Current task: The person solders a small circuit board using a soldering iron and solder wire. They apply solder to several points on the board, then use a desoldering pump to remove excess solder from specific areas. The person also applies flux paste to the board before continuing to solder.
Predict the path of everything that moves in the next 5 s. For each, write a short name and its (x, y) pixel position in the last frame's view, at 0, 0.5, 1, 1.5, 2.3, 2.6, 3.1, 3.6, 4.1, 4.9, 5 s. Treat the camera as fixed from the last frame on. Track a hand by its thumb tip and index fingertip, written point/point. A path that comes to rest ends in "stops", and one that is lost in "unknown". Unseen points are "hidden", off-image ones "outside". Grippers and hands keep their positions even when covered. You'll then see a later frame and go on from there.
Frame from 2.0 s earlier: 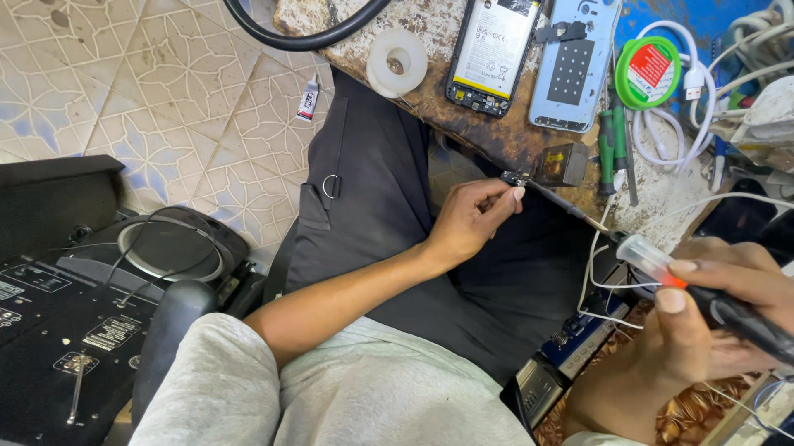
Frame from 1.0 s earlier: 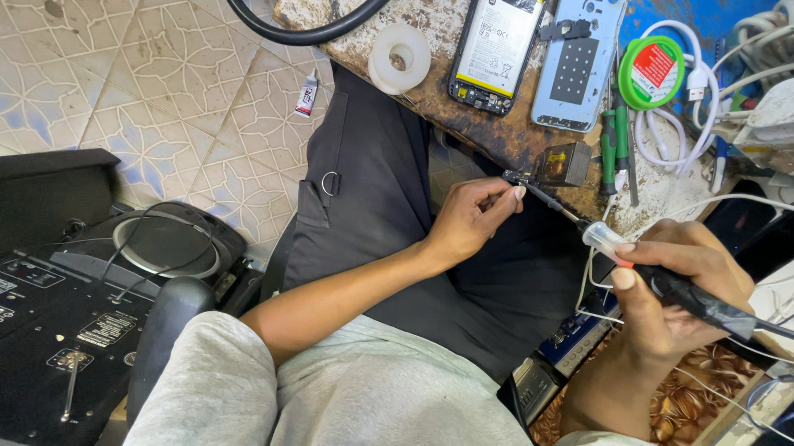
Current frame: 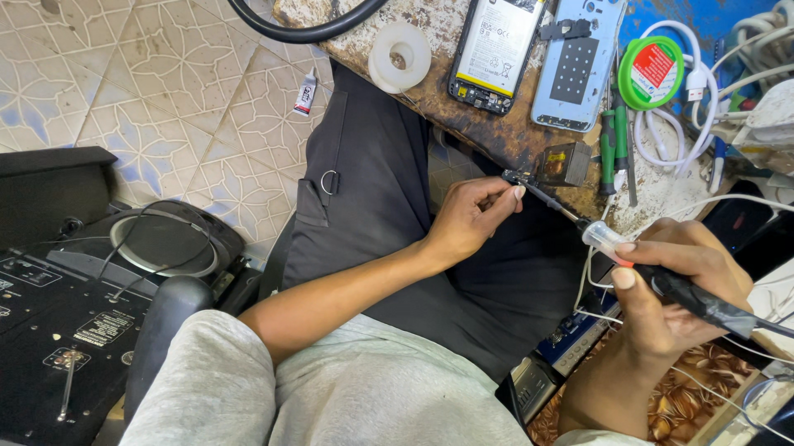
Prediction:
soldering iron with black handle: (607, 240) (606, 242) (606, 245) (601, 245) (656, 286) (634, 294) (602, 278) (600, 279) (588, 283) stops
right hand: (616, 266)/(628, 249) (615, 268)/(625, 249) (614, 273)/(626, 253) (609, 269)/(621, 255) (688, 322)/(705, 321) (655, 333)/(644, 331) (616, 307)/(626, 306) (610, 311)/(622, 310) (593, 324)/(605, 321) (599, 321)/(610, 316) (598, 321)/(611, 316)

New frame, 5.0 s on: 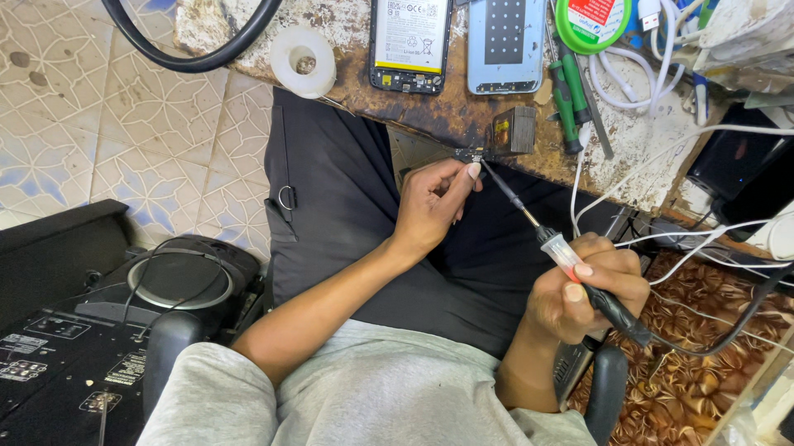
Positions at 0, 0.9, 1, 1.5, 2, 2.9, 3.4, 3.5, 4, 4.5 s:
right hand: (572, 291)/(586, 284) (585, 289)/(599, 283) (583, 288)/(597, 281) (573, 293)/(588, 285) (572, 294)/(583, 288) (581, 285)/(599, 281) (585, 281)/(601, 277) (585, 281)/(601, 278) (583, 279)/(596, 276) (580, 284)/(592, 280)

